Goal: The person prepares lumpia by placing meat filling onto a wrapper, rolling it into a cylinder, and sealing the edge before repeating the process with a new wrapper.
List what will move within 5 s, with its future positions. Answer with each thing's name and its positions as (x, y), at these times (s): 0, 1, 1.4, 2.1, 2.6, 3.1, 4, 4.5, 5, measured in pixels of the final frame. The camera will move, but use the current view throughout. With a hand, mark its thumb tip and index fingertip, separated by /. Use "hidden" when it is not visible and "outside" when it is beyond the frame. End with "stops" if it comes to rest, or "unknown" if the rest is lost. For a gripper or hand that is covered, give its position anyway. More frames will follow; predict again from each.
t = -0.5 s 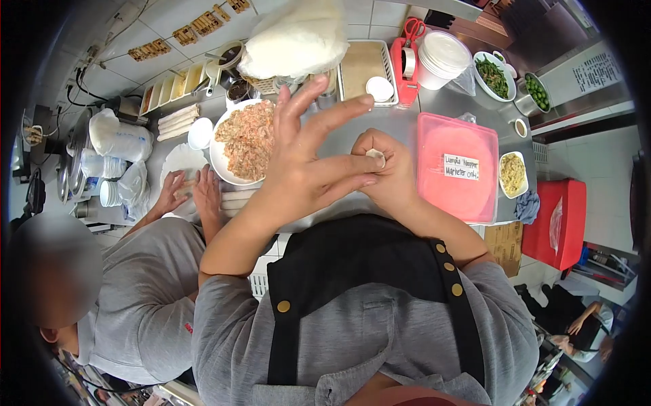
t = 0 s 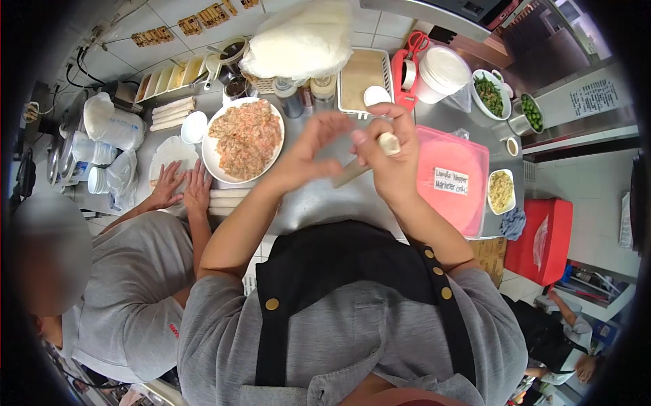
rolled lumpia: (366, 161) (325, 150) (324, 157) (341, 161) (360, 175) (362, 167) (360, 174) (359, 188) (379, 171)
left hand: (343, 166)/(343, 118) (205, 96)/(205, 81) (196, 147)/(199, 141) (341, 169)/(335, 146) (357, 186)/(351, 179) (356, 180)/(361, 178) (348, 182)/(349, 164) (357, 181)/(362, 173) (372, 188)/(381, 174)
right hand: (352, 136)/(364, 121) (310, 175)/(310, 163) (310, 159)/(311, 155) (313, 170)/(329, 169) (330, 184)/(341, 179) (332, 174)/(348, 173) (329, 182)/(344, 175) (336, 195)/(342, 184) (346, 186)/(360, 177)

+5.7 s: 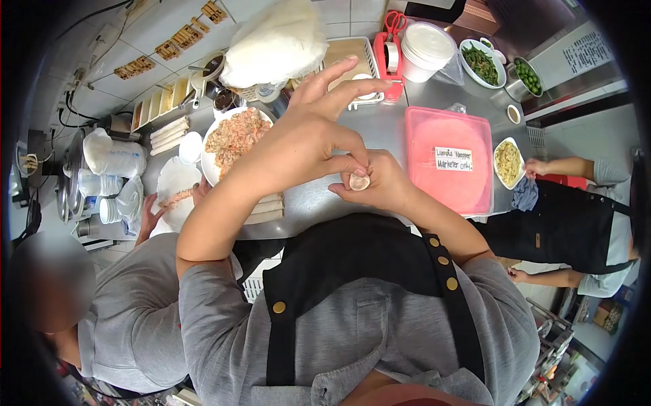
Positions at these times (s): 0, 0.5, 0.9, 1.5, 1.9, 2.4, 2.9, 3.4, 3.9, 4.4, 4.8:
rolled lumpia: (359, 181) (365, 159) (364, 146) (285, 187) (251, 206) (241, 203) (252, 204) stops
thin white lumpia wrapper: hidden hidden hidden hidden hidden hidden hidden hidden (267, 59) (244, 44) (311, 127)
left hand: (351, 169)/(354, 159) (356, 150)/(377, 115) (377, 192)/(371, 169) (289, 214)/(287, 191) (235, 221)/(235, 210) (212, 219)/(214, 206) (217, 189)/(215, 172) (247, 99)/(246, 85) (262, 56)/(260, 55) (209, 17)/(229, 11) (234, 47)/(276, 40)
right hand: (335, 192)/(343, 178) (335, 173)/(332, 140) (367, 100)/(366, 96) (313, 148)/(306, 145) (276, 205)/(267, 196) (276, 202)/(268, 192) (409, 171)/(409, 159) (409, 175)/(411, 166) (427, 179)/(427, 174) (368, 148)/(371, 130) (347, 147)/(324, 111)

